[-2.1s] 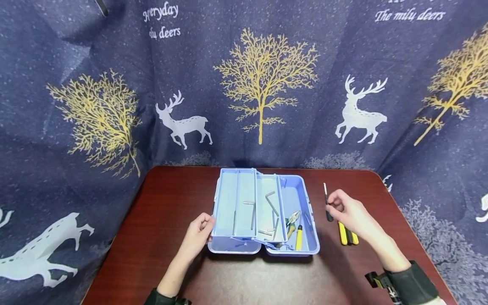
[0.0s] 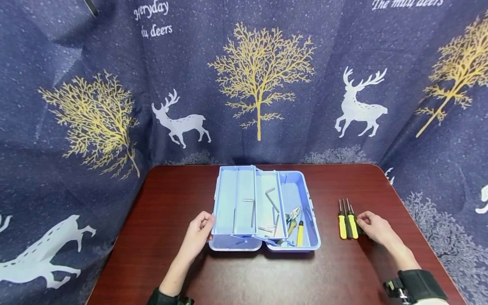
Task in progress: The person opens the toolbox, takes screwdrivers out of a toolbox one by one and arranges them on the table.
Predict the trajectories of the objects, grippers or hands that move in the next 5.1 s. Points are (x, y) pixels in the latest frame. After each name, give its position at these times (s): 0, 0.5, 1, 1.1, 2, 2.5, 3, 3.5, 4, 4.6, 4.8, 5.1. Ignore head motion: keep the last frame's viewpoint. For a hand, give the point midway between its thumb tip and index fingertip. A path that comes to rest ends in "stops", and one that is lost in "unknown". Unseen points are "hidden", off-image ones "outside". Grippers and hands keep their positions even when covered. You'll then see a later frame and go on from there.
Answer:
yellow-handled screwdriver: hidden hidden hidden hidden hidden (263, 217) (265, 210) (284, 204) (316, 198) (358, 213) (362, 219) (360, 220)
right hand: (360, 220) (360, 215) (309, 200) (297, 203) (261, 226) (262, 224) (266, 221) (284, 211) (318, 209) (362, 215) (367, 220) (366, 222)

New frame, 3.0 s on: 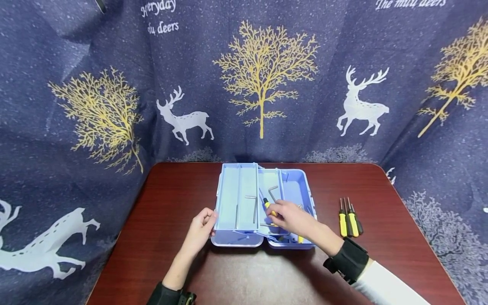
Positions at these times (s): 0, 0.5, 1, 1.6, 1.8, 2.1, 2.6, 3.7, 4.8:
yellow-handled screwdriver: (268, 206) (287, 200) (318, 196) (359, 211) (363, 217) stops
right hand: (268, 217) (287, 207) (320, 206) (364, 213) (368, 218) (367, 220) (364, 219) (367, 218) (308, 200)

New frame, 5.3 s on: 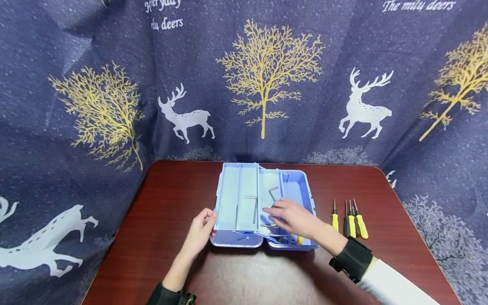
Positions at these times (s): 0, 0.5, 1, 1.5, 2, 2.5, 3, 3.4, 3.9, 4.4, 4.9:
small black screwdriver: hidden hidden hidden hidden hidden (263, 217) (265, 219) (269, 218) (271, 211) (295, 203) (346, 215)
right hand: (267, 216) (263, 222) (263, 220) (263, 222) (264, 221) (264, 215) (263, 216) (264, 218) (266, 212) (295, 204) (346, 211)

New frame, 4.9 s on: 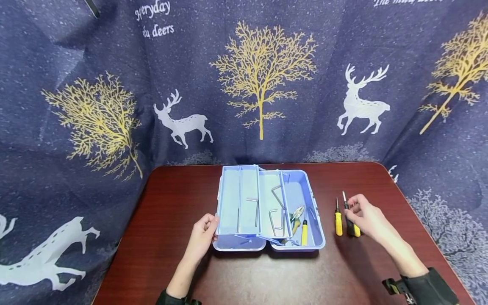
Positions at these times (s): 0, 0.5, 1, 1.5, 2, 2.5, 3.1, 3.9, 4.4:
small black screwdriver: (348, 213) (374, 220) (373, 221) (371, 224) (368, 223) hidden hidden hidden (366, 225)
right hand: (348, 209) (376, 217) (376, 219) (374, 216) (368, 215) (362, 215) (362, 215) (340, 197) (298, 217)

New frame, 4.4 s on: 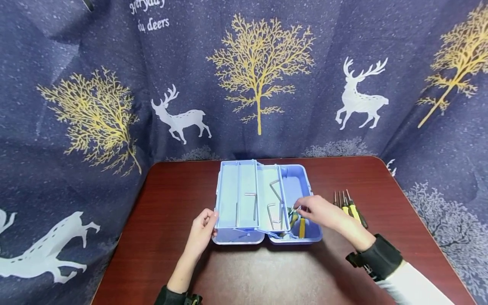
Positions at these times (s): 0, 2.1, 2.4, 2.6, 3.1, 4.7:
right hand: (295, 211) (290, 222) unknown

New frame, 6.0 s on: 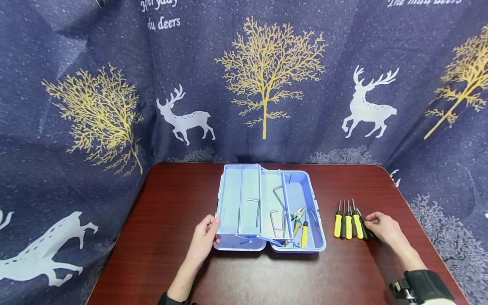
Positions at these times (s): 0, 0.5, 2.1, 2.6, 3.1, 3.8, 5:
yellow-handled screwdriver: (305, 230) (305, 230) hidden hidden hidden (337, 208) (381, 222)
right hand: (368, 222) (356, 208) unknown

